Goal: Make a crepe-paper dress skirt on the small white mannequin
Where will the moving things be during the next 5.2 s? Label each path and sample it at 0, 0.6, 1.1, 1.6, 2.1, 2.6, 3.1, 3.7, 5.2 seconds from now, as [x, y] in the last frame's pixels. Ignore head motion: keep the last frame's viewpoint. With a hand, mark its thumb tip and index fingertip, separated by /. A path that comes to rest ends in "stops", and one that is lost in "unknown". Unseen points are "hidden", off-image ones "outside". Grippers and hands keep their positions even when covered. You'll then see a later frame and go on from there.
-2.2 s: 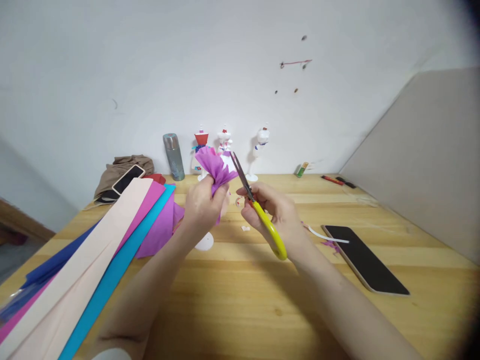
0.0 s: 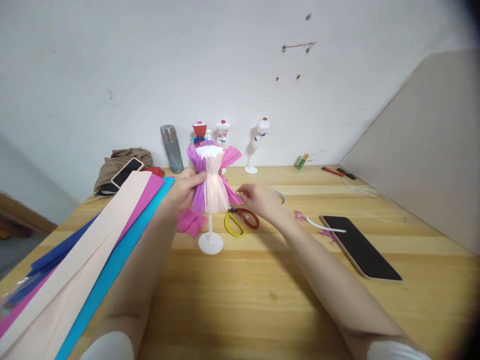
small white mannequin with purple, pink and cream crepe-paper dress: [212, 184] [226, 190] [230, 192] [227, 191] [229, 190] [230, 190] [230, 186] [228, 189] [237, 192]
left hand: [211, 173]/[214, 170] [230, 181]/[229, 181] [237, 181]/[234, 185] [234, 181]/[231, 188] [234, 180]/[233, 185] [237, 181]/[233, 190] [235, 180]/[234, 181] [233, 181]/[231, 183] [233, 176]/[242, 189]
right hand: [239, 196]/[237, 199] [234, 185]/[227, 181] [236, 184]/[228, 184] [235, 185]/[229, 185] [235, 184]/[226, 185] [239, 185]/[228, 181] [234, 186]/[231, 170] [228, 188]/[223, 183] [233, 190]/[234, 183]

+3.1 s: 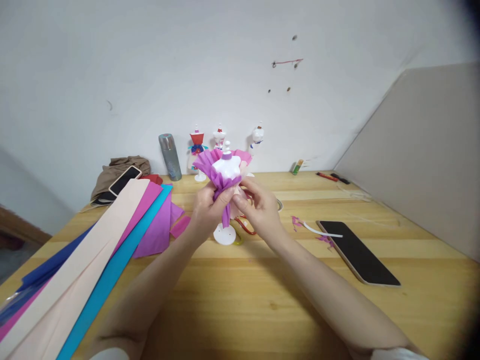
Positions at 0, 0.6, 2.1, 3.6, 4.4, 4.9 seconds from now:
small white mannequin with purple, pink and cream crepe-paper dress: [227, 193] [226, 196] [234, 199] [227, 205] [231, 200] [235, 196]
left hand: [232, 188]/[231, 188] [230, 188]/[228, 190] [230, 184]/[239, 196] [220, 180]/[207, 154] [213, 181]/[212, 162] [232, 205]/[236, 194]
right hand: [231, 193]/[227, 177] [225, 195]/[220, 190] [230, 197]/[231, 190] [225, 206]/[227, 196] [228, 203]/[231, 193] [231, 198]/[236, 185]

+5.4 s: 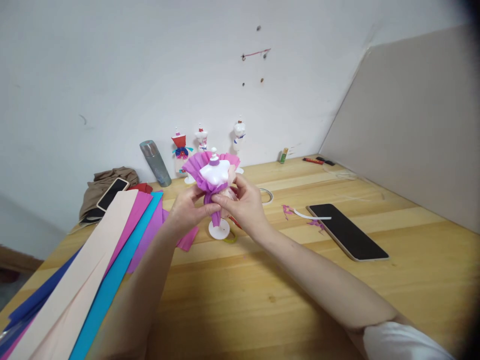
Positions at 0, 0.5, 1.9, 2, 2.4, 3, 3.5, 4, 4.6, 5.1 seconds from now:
left hand: [221, 205]/[219, 189] [224, 195]/[220, 191] [215, 191]/[213, 192] [212, 192]/[213, 187] [214, 199]/[218, 188] [215, 197]/[218, 190] [214, 199]/[219, 192] [214, 200]/[218, 191] [211, 201]/[216, 188] [210, 202]/[214, 191]
right hand: [211, 195]/[217, 187] [216, 193]/[215, 186] [215, 198]/[205, 190] [216, 198]/[207, 191] [224, 189]/[225, 192] [221, 193]/[225, 200] [224, 191]/[226, 200] [223, 191]/[229, 201] [224, 189]/[228, 193] [227, 183]/[239, 191]

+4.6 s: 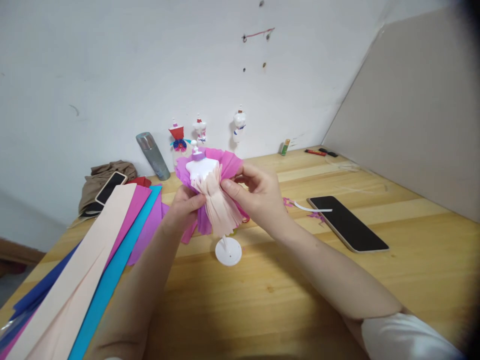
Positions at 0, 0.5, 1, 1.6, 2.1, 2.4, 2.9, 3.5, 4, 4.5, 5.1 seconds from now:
left hand: [208, 194]/[214, 181] [207, 195]/[212, 183] [208, 193]/[212, 183] [207, 190]/[214, 180] [208, 193]/[214, 182] [208, 191]/[211, 180] [212, 190]/[215, 180] [209, 187]/[212, 179] [211, 186]/[217, 179] stops
right hand: [222, 182]/[226, 186] [225, 174]/[238, 183] [223, 182]/[233, 186] [223, 186]/[227, 187] [222, 188]/[232, 193] [223, 186]/[232, 193] [220, 183]/[232, 189] [222, 180]/[231, 184] [218, 185]/[227, 187] stops

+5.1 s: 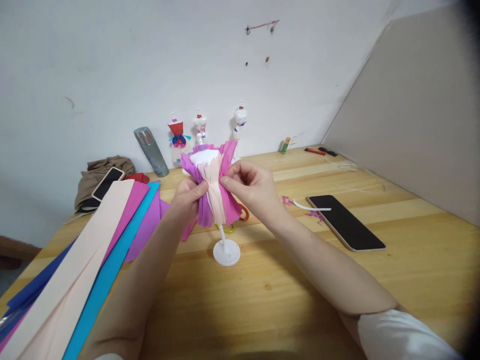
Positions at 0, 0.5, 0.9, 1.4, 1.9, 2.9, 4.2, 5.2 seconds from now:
right hand: [220, 178]/[228, 184] [221, 179]/[225, 184] [223, 179]/[227, 184] [224, 185]/[220, 195] [223, 182]/[220, 188] [225, 181]/[223, 188] [224, 177]/[230, 174] [222, 180]/[222, 185]

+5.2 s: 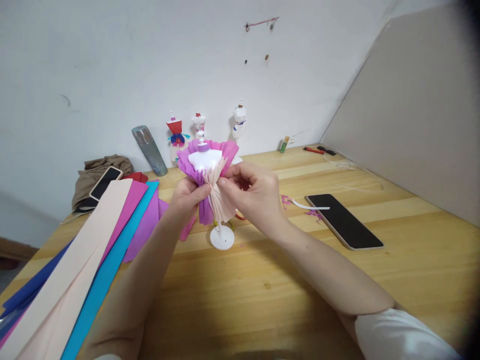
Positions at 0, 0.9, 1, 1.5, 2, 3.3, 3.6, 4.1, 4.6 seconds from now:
small white mannequin with purple, pink and cream crepe-paper dress: [211, 187] [212, 189] [212, 188] [209, 183] [211, 184] [216, 189] [215, 188] [209, 187] [188, 201]
left hand: [214, 185]/[216, 176] [213, 192]/[217, 176] [213, 192]/[218, 178] [214, 185]/[213, 182] [216, 185]/[215, 186] [219, 187]/[223, 181] [217, 187]/[221, 180] [207, 184]/[209, 176] [176, 195]/[195, 196]
right hand: [221, 179]/[221, 184] [218, 181]/[222, 184] [220, 180]/[222, 186] [225, 179]/[219, 189] [223, 177]/[219, 187] [225, 183]/[227, 187] [226, 183]/[228, 186] [224, 180]/[226, 186] [211, 192]/[211, 196]

